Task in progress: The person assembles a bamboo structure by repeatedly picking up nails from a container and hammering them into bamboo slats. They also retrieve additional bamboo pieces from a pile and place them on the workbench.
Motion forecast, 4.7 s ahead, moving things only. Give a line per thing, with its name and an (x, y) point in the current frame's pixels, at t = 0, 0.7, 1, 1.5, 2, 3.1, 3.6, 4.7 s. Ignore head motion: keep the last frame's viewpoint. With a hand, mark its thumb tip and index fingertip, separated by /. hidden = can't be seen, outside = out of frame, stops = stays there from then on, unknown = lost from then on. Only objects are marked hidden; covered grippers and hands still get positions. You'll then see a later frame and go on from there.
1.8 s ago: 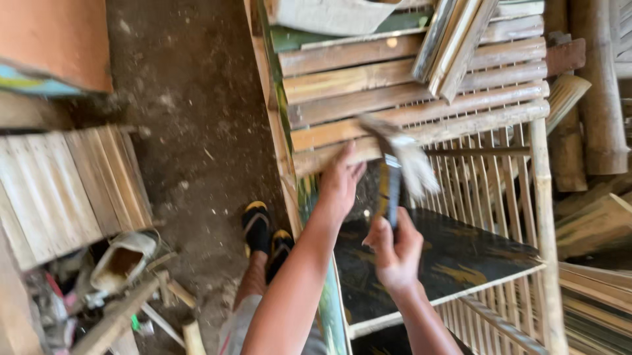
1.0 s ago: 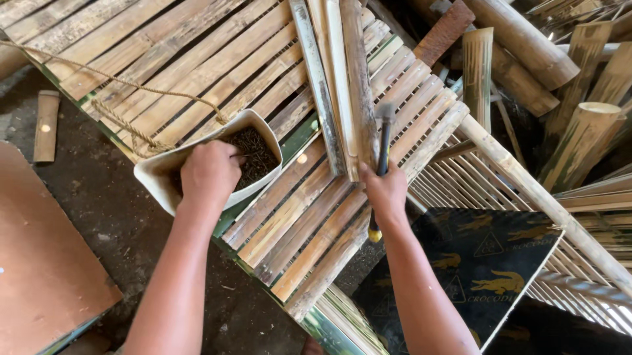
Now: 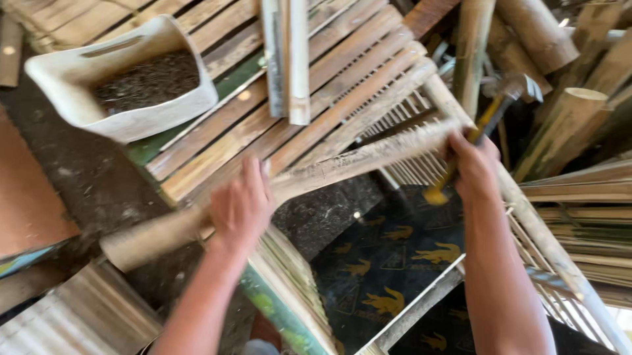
claw hammer with yellow and black handle: (482, 133) (456, 82) (454, 86) (456, 90) (481, 129) (458, 117) (289, 158) (276, 211)
mottled gray-brown bamboo slat: (291, 184) (334, 168) (327, 176) (318, 183) (321, 178) (323, 183) (347, 166) (347, 166)
left hand: (268, 164)/(259, 160) (286, 238)/(279, 236) (345, 191)/(343, 188) (422, 85)/(427, 78) (432, 92)/(429, 89) (412, 92)/(421, 72) (170, 82)/(160, 69) (149, 60)/(148, 73)
right hand: (451, 136)/(453, 137) (434, 82)/(438, 86) (433, 84)/(437, 87) (444, 88)/(457, 81) (467, 147)/(460, 156) (452, 131)/(449, 146) (288, 186)/(284, 199) (276, 244)/(275, 252)

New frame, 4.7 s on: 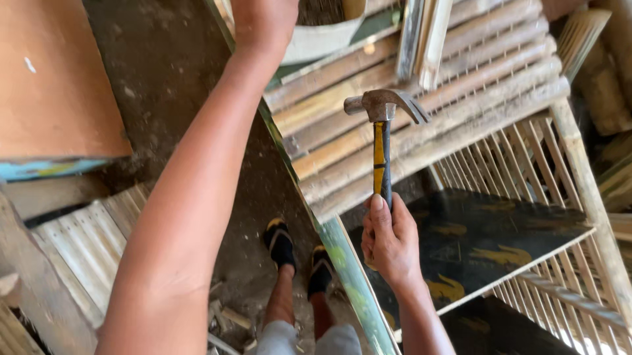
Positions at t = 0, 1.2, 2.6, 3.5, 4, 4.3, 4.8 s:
claw hammer with yellow and black handle: (381, 173) (368, 234) (374, 236) (400, 225) (430, 184) (408, 234) (515, 234)
narrow pale bamboo slat with gray underside: (410, 39) (410, 39) (410, 39) (410, 39) (419, 36) (393, 61) (447, 186)
left hand: outside/(296, 3) (320, 193)/(318, 189) (327, 208)/(314, 190) (379, 88)/(378, 71) (399, 134)/(393, 138) (406, 141)/(397, 128) (416, 214)/(410, 188)
right hand: (376, 204)/(367, 212) (375, 256)/(376, 269) (379, 264)/(386, 271) (379, 228)/(379, 238) (410, 176)/(409, 168) (380, 223)/(383, 217) (499, 217)/(496, 229)

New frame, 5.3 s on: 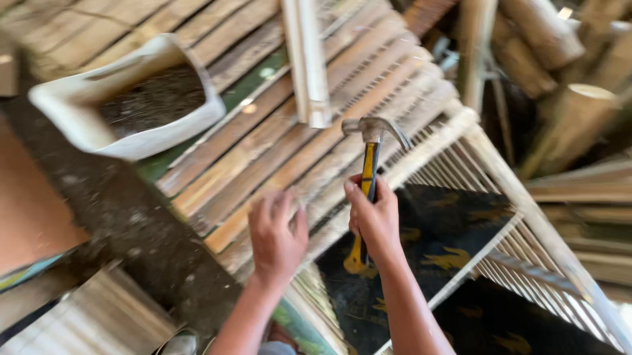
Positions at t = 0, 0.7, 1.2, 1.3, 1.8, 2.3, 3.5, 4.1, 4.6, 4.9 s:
claw hammer with yellow and black handle: (366, 189) (272, 159) (474, 145) (494, 123) (477, 102) (468, 102) (482, 165) (503, 176) (477, 159) (428, 170)
narrow pale bamboo slat with gray underside: (393, 177) (393, 177) (364, 199) (366, 199) (350, 202) (346, 196) (332, 206) (330, 204) (332, 208) (385, 187)
left hand: (304, 207)/(294, 192) (183, 84)/(179, 89) (346, 219)/(339, 186) (340, 243)/(337, 208) (329, 239)/(331, 223) (331, 235)/(332, 215) (441, 115)/(440, 113) (428, 117)/(440, 101) (435, 114)/(444, 97) (387, 126)/(396, 111)
right hand: (347, 184)/(352, 181) (266, 193)/(267, 189) (449, 147)/(460, 132) (470, 128)/(488, 116) (451, 109)/(458, 98) (446, 107)/(454, 97) (475, 176)/(465, 189) (487, 176)/(473, 185) (466, 167)/(459, 183) (425, 194)/(412, 201)

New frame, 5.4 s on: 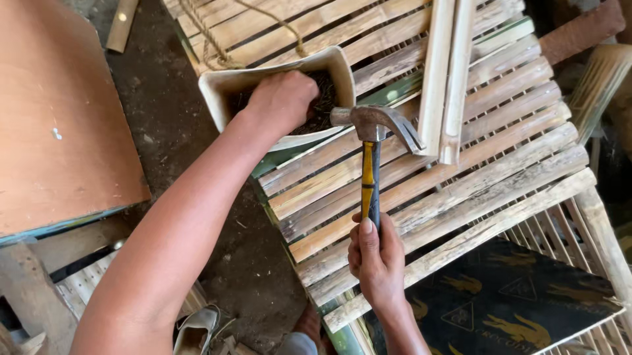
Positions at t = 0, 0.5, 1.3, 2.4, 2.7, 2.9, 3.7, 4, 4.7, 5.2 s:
claw hammer with yellow and black handle: (369, 187) (375, 214) (388, 353) outside (394, 349) (393, 344) outside outside (415, 320) (430, 123)
white plastic nail container with rope: (278, 99) (278, 99) (278, 99) (278, 99) (278, 99) (278, 99) (278, 99) (278, 99) (278, 99) (272, 110)
narrow pale bamboo slat with gray underside: (464, 247) (464, 247) (453, 220) (450, 221) (451, 227) (449, 224) (447, 230) (447, 232) (452, 251) (452, 251)
reddish-tan bamboo slat with cream underside: (436, 74) (436, 74) (436, 74) (436, 74) (436, 74) (436, 74) (436, 74) (436, 74) (436, 74) (443, 42)
left hand: (297, 106)/(304, 106) (316, 83)/(298, 88) (315, 316)/(321, 305) (337, 299)/(341, 296) (345, 309)/(333, 300) (337, 304)/(325, 293) (335, 303)/(324, 289) (335, 302)/(322, 288) (329, 259)/(328, 250) (303, 145)/(306, 139)
right hand: (366, 223)/(355, 220) (371, 246)/(359, 245) outside outside outside outside outside outside (393, 343)/(392, 341) (400, 150)/(429, 150)

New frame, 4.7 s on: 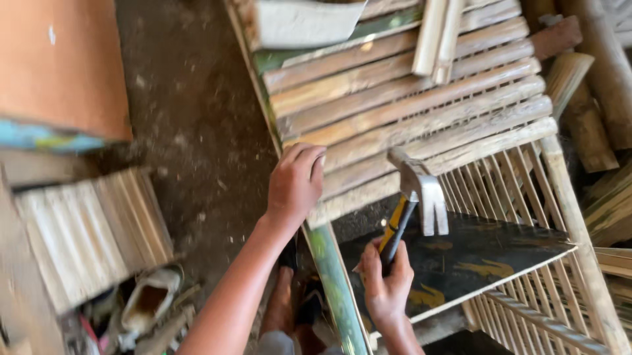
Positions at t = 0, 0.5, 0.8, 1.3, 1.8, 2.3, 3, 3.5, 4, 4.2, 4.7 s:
claw hammer with yellow and black handle: (395, 227) (424, 56) (417, 62) (473, 189) (415, 278) (423, 269) (560, 159) (559, 158) (556, 163) (555, 162) (562, 183)
white plastic nail container with rope: (304, 20) (287, 4) (316, 74) (331, 82) stops
reddish-tan bamboo slat with cream underside: (430, 35) outside outside (472, 44) (493, 149) (450, 178) (439, 189) (430, 191) (428, 196) (402, 201) (450, 180)
left hand: (319, 161)/(320, 152) (308, 54)/(311, 49) (334, 131)/(337, 121) (340, 99)/(337, 108) (368, 126)/(359, 131) (371, 213)/(367, 214) (337, 240)/(344, 238) (331, 242)/(334, 238) (356, 227)/(359, 220) (480, 177)/(490, 174) (526, 149)/(531, 145)
right hand: (371, 247)/(370, 250) (395, 79)/(421, 84) (412, 83)/(422, 70) (439, 175)/(452, 192) (384, 258)/(396, 276) (407, 252)/(403, 257) (542, 145)/(545, 144) (542, 148)/(543, 146) (538, 151)/(539, 150) (536, 153)/(540, 150) (557, 173)/(564, 173)

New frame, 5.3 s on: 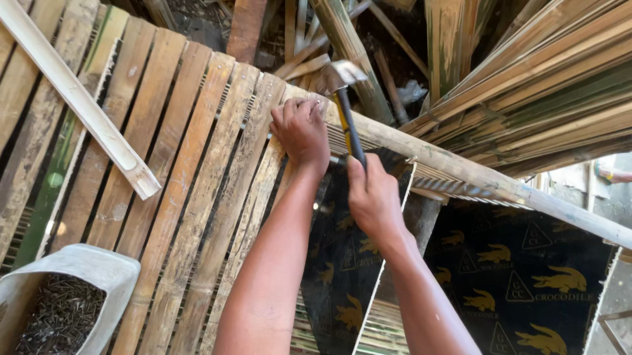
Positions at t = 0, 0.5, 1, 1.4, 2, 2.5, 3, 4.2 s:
claw hammer with yellow and black handle: (351, 133) (391, 141) (352, 134) (357, 164) (204, 303) (282, 340) (302, 352) outside
reddish-tan bamboo slat with cream underside: (281, 192) (284, 192) (284, 189) (285, 188) (268, 240) (268, 240) (278, 212) (272, 219)
left hand: (316, 108)/(317, 103) (308, 118)/(311, 95) (310, 118)/(308, 93) (305, 118)/(308, 94) (104, 276)/(108, 268) outside/(124, 349) outside/(233, 354) outside
right hand: (353, 166)/(357, 170) (371, 166)/(370, 173) (353, 161)/(359, 172) (351, 189)/(350, 205) (212, 334)/(220, 341) outside outside outside

